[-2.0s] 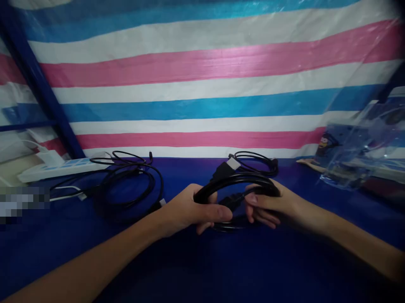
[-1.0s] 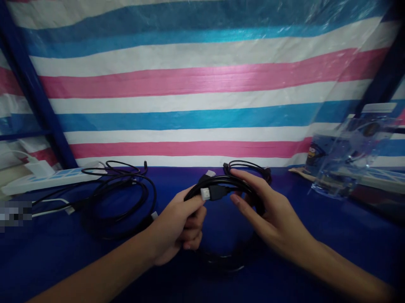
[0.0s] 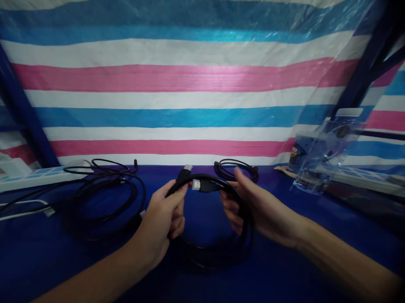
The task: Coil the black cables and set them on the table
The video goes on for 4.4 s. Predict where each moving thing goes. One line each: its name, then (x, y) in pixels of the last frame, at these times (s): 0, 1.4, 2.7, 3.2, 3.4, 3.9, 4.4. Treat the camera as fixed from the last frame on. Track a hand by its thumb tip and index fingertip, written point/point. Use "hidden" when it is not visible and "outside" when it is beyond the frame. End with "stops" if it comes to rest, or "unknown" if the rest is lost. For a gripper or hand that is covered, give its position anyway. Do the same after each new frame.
thick black HDMI cable: (209, 215) (239, 169) stops
thick black HDMI cable: (106, 207) (106, 207) (109, 195) (113, 197) (102, 198) (131, 192) (192, 213)
left hand: (192, 183)/(185, 195) (233, 165)/(228, 161) (139, 216)/(148, 198) (137, 201)/(151, 181) (130, 197)/(140, 180) (163, 196)/(167, 178) (192, 178)/(186, 158)
right hand: (228, 172)/(224, 203) (241, 157)/(242, 163) (226, 199)/(220, 196) (227, 199)/(221, 196) (227, 199)/(221, 196) (223, 198)/(218, 198) (204, 197)/(200, 195)

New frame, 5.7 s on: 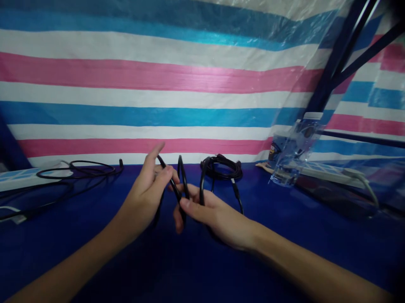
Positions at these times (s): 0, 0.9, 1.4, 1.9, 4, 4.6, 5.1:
thick black HDMI cable: (187, 194) (205, 193) (194, 205) (149, 227) (207, 215) (192, 200) (198, 201)
left hand: (173, 166)/(164, 145) (183, 194)/(196, 170) (182, 175)/(183, 174) (186, 181)/(187, 172) (189, 183)/(189, 169) (193, 183)/(186, 184) (196, 187)/(203, 207)
right hand: (177, 204)/(164, 201) (185, 203)/(179, 221) (191, 191)/(192, 197) outside/(182, 267) (206, 183)/(204, 186) (199, 185)/(197, 177) (204, 181)/(200, 172)

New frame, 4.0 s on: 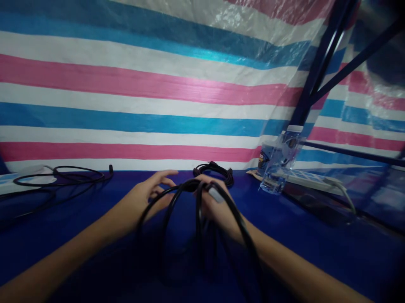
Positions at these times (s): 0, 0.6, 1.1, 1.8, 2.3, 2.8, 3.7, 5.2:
thick black HDMI cable: (193, 223) (180, 208) (185, 210) (216, 167) (215, 169) (204, 173) stops
black HDMI cable: (60, 180) (60, 180) (60, 180) (60, 180) (60, 180) (62, 187) (163, 224) (195, 231)
left hand: (178, 190)/(179, 176) (182, 191)/(175, 192) (184, 195)/(191, 215) (215, 155)/(211, 158) (205, 156)/(203, 158) (89, 194)/(75, 195) (138, 192)/(138, 183) (170, 191)/(176, 204)
right hand: (195, 191)/(193, 194) (189, 192)/(187, 184) (193, 188)/(190, 178) (222, 159)/(222, 160) (225, 155)/(226, 154) (185, 219)/(177, 212) (191, 187)/(190, 186) (191, 187)/(193, 193)

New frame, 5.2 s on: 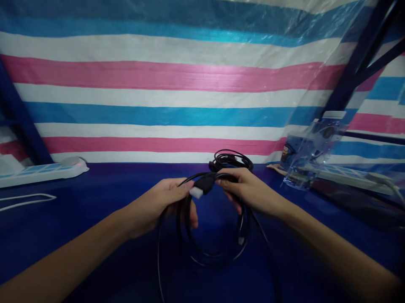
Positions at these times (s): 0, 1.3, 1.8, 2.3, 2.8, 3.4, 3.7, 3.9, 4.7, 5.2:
black HDMI cable: (212, 223) (198, 198) (236, 150) (191, 190) (193, 193) (198, 197) (198, 199) (202, 194) (196, 195) (192, 192)
left hand: (195, 180)/(200, 194) (183, 166)/(176, 198) (199, 190)/(202, 203) (167, 156)/(168, 182) (180, 172)/(166, 195) (181, 171)/(170, 201) (200, 191)/(169, 205) (199, 199)/(165, 214) (191, 187)/(167, 199) (187, 176)/(165, 191)
right hand: (214, 179)/(216, 185) (217, 179)/(211, 160) (255, 145)/(256, 151) (208, 174)/(204, 177) (208, 186)/(213, 195) (207, 180)/(211, 180) (203, 196)/(211, 203) (211, 195)/(232, 208) (202, 202)/(225, 211) (200, 189)/(220, 201)

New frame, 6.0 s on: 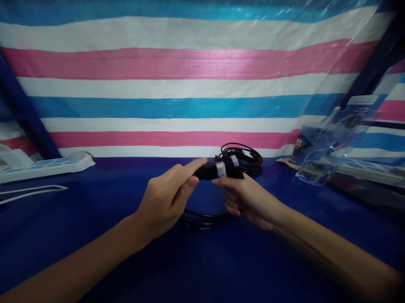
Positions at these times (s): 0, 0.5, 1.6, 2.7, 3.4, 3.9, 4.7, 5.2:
thick black HDMI cable: (243, 165) (243, 165) (243, 165) (243, 165) (243, 165) (243, 165) (241, 158) (217, 153)
thick black HDMI cable: (242, 157) (242, 157) (242, 157) (242, 157) (242, 157) (242, 157) (241, 152) (206, 147)
black HDMI cable: (208, 195) (205, 189) (209, 192) (236, 160) (242, 153) (242, 153) (240, 149) (191, 149)
thin black cable: (237, 148) (237, 148) (237, 148) hidden hidden hidden hidden (194, 157)
left hand: (195, 176)/(202, 164) (189, 165)/(188, 161) (185, 162)/(186, 170) (235, 155)/(231, 143) unknown
right hand: (212, 182)/(234, 190) (220, 162)/(221, 174) (226, 159)/(221, 163) (251, 151)/(250, 152) unknown

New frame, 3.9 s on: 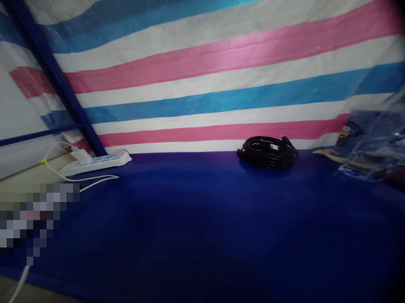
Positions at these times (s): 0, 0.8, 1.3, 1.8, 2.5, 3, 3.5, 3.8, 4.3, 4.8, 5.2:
thick black HDMI cable: (268, 160) (264, 154) (236, 155) (320, 131) (261, 194) (256, 190) (251, 185) (250, 183) (263, 180) (257, 177) (263, 179)
thick black HDMI cable: (268, 153) (266, 147) (231, 144) (227, 153) (227, 164) (216, 153) (208, 160) (207, 156) (214, 156) (210, 155) (208, 155)
black HDMI cable: (268, 146) (265, 142) (213, 146) (150, 152) (197, 174) (166, 163) (163, 168) stops
thin black cable: hidden hidden (220, 156) (153, 147) (194, 158) (162, 153) (159, 157) stops

